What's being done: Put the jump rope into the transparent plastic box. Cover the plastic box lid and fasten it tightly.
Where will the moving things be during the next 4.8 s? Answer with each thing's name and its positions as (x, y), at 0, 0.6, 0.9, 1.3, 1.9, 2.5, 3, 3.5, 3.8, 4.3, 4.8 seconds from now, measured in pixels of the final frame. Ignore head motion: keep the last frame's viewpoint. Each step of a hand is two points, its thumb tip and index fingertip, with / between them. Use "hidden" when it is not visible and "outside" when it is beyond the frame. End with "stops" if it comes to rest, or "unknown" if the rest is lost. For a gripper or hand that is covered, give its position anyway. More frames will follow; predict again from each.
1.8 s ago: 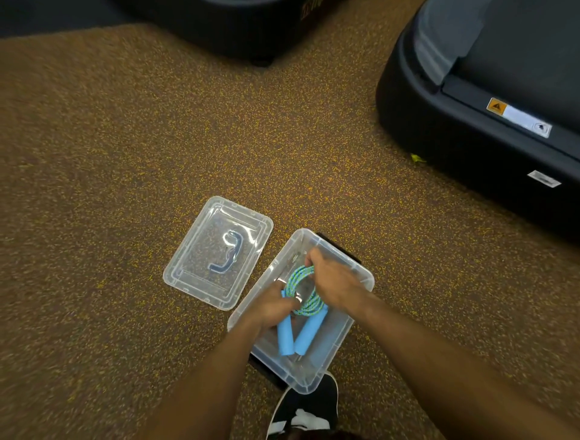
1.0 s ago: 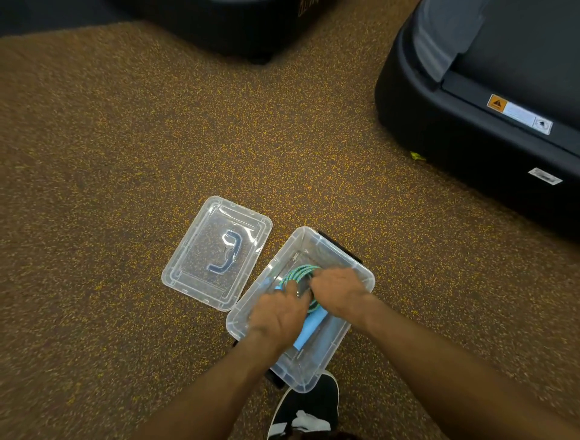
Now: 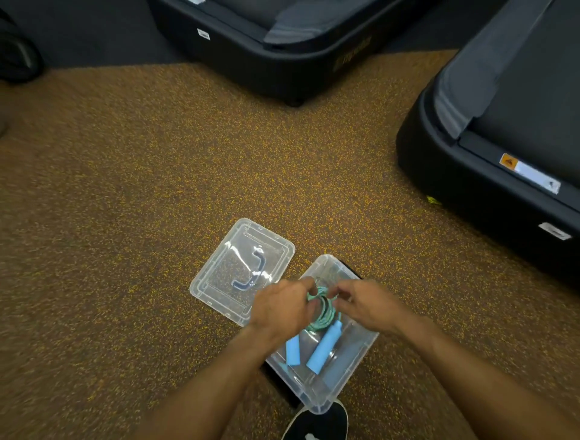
transparent plastic lid with dark handle: (242, 270) (242, 270) (248, 272) (248, 273) (248, 273) (254, 244) (287, 253) (335, 277) (323, 313) (327, 321) (323, 322)
left hand: (318, 293)/(313, 288) (231, 240)/(229, 233) (232, 239)/(229, 230) (222, 241)/(220, 230) (225, 239)/(225, 240) (243, 206)/(246, 213) (301, 219)/(298, 226) (350, 298)/(343, 295) (376, 328)/(359, 321) (385, 343)/(367, 328) (381, 347)/(364, 331)
right hand: (333, 299)/(327, 297) (282, 237)/(279, 234) (280, 239)/(275, 233) (277, 235)/(273, 227) (272, 234)/(276, 238) (298, 217)/(297, 220) (333, 230)/(328, 229) (358, 262)/(344, 247) (376, 266)/(360, 262) (356, 269)/(354, 269) (353, 273)/(359, 274)

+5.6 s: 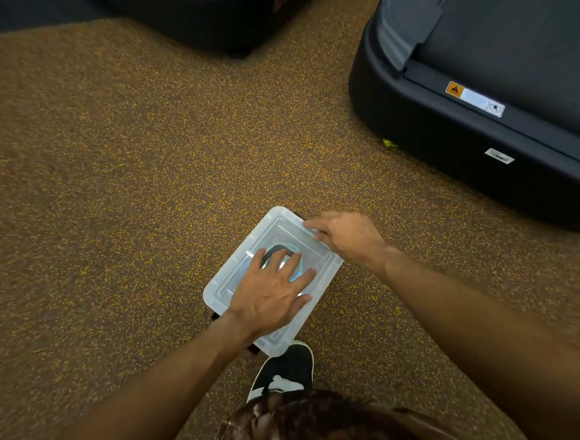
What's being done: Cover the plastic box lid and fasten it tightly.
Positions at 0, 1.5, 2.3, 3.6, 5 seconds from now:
left hand: (307, 296)/(306, 270) (309, 299)/(316, 241) (309, 297)/(316, 241) (306, 290)/(314, 240) (218, 302)/(214, 270)
right hand: (311, 231)/(301, 217) (329, 234)/(323, 225) (326, 231)/(323, 223) (322, 250)/(317, 223) (267, 337)/(244, 310)

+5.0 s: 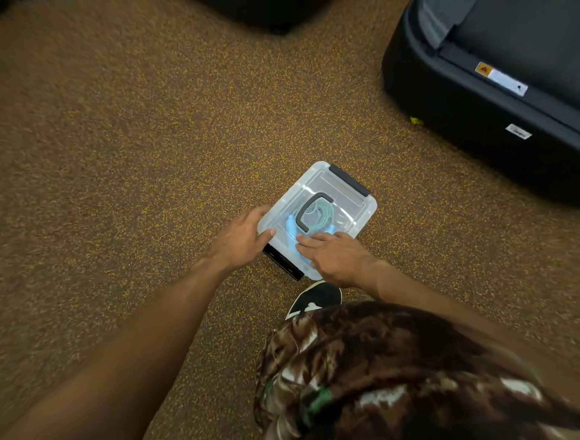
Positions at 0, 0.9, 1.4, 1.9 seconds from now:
left hand: (274, 230)/(268, 207) (271, 239)/(257, 234) (280, 251)/(283, 226) (281, 254)/(298, 232)
right hand: (313, 261)/(293, 240) (316, 259)/(295, 240) (325, 254)/(297, 241) (323, 258)/(298, 242)

